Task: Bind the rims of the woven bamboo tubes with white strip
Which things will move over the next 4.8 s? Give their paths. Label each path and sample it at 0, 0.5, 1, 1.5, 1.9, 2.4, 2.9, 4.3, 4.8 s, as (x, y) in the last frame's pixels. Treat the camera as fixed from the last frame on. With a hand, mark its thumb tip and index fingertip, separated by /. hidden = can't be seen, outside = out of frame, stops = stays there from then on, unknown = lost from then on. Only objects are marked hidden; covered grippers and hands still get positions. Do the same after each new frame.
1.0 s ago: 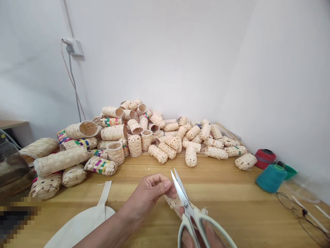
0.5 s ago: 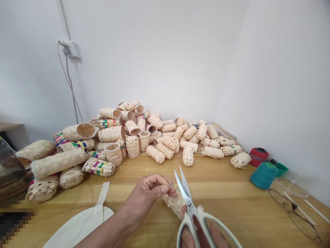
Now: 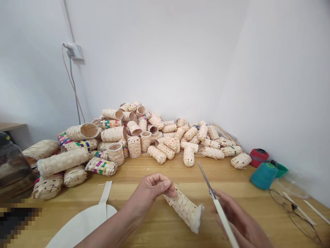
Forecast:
white-handled scissors: (216, 202) (243, 200) stops
left hand: (172, 180)/(172, 188) (173, 182)/(174, 190) (175, 185)/(175, 195) (174, 186)/(173, 195) (176, 189)/(175, 198) (179, 193)/(178, 200) (170, 177)/(169, 185) (144, 149)/(137, 157) (188, 198)/(190, 196)
right hand: (219, 212)/(209, 194) (213, 195)/(206, 184) (179, 191)/(177, 199) (188, 191)/(183, 192) (181, 191)/(177, 199) (183, 184)/(185, 195) unknown

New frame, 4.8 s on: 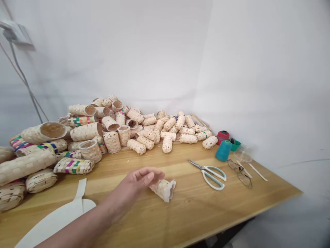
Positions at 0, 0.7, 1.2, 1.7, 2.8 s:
woven bamboo tube with white rim: (162, 188) (159, 177) (154, 171) (171, 171) (152, 163)
left hand: (156, 175)/(159, 174) (156, 171)/(166, 164) (144, 161)/(145, 154) (146, 167)/(149, 167) (145, 167)/(152, 157)

